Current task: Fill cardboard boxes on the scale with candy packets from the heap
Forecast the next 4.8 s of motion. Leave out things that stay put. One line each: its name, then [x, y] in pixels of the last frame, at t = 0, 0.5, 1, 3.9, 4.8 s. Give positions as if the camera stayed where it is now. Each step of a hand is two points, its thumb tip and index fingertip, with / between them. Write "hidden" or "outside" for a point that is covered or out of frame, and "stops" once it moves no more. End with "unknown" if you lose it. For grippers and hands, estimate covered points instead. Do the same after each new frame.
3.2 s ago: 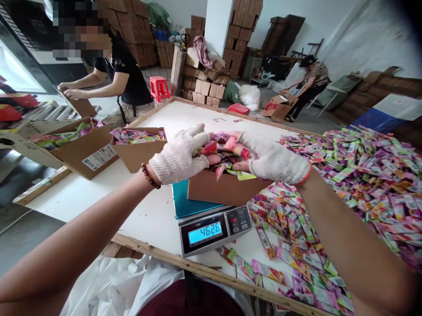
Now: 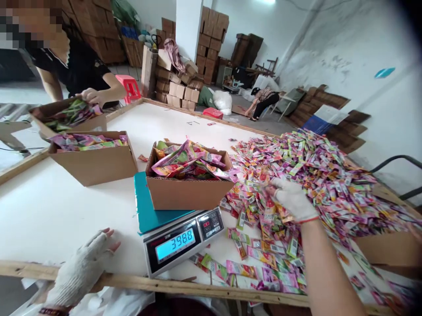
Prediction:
open cardboard candy box: [189, 180] [189, 180] [189, 180] [198, 180] [198, 189]
small bunch of candy packets: [270, 190] [192, 132] [262, 112] hidden hidden
right hand: [267, 188]/[263, 187] [193, 133]/[194, 128] [248, 109]/[253, 121] [266, 229]/[259, 222] [295, 171]/[294, 179]

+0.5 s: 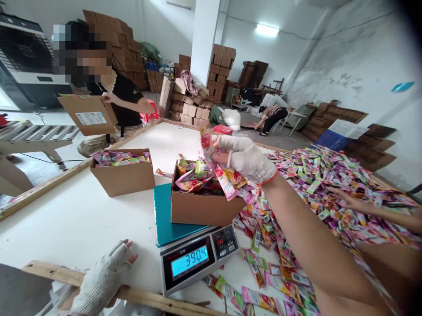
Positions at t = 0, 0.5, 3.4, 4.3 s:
open cardboard candy box: [206, 197] [206, 197] [215, 195] [218, 203]
small bunch of candy packets: [214, 154] [275, 140] hidden hidden
left hand: [119, 280]/[136, 258] [123, 219]/[120, 209] [219, 222]/[218, 205] [223, 189]/[218, 179]
right hand: [215, 155]/[215, 151] [263, 138]/[267, 146] [284, 251]/[276, 242] [310, 190]/[310, 198]

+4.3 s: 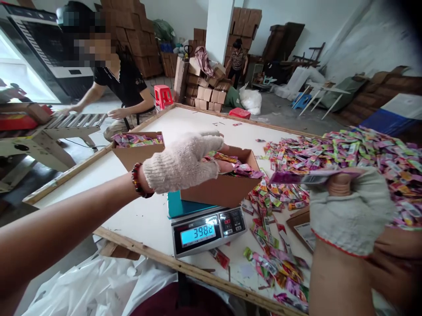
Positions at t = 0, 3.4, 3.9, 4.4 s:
open cardboard candy box: [221, 179] [115, 150] stops
labelled cardboard candy box: [303, 228] [303, 228] [303, 228] [212, 174]
handful of candy packets: hidden [223, 154] [245, 124] [212, 154]
left hand: [226, 164]/[223, 156] [156, 145]/[153, 141] unknown
right hand: [334, 170]/[333, 180] [229, 160]/[231, 145] [238, 127]/[235, 104] [216, 162]/[208, 149]

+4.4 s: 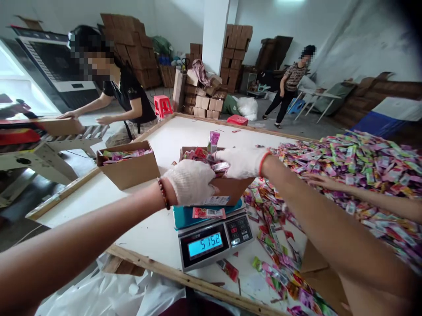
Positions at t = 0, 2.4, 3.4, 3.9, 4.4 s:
left hand: [215, 184]/[205, 178] [240, 137]/[224, 132] unknown
right hand: [222, 171]/[213, 158] [277, 176]/[272, 167] unknown

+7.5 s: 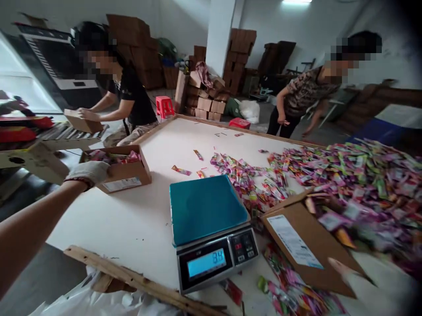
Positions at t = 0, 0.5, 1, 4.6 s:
labelled cardboard candy box: [119, 170] [148, 177] [207, 189] [116, 163]
labelled cardboard candy box: hidden hidden [285, 241] [208, 208]

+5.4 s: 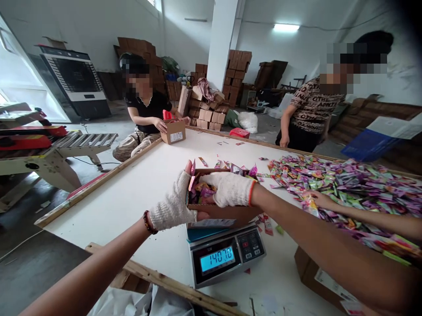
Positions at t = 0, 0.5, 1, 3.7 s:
left hand: [207, 218]/[190, 163] [207, 209]/[192, 156] [177, 214]/[162, 162] [163, 213]/[152, 173]

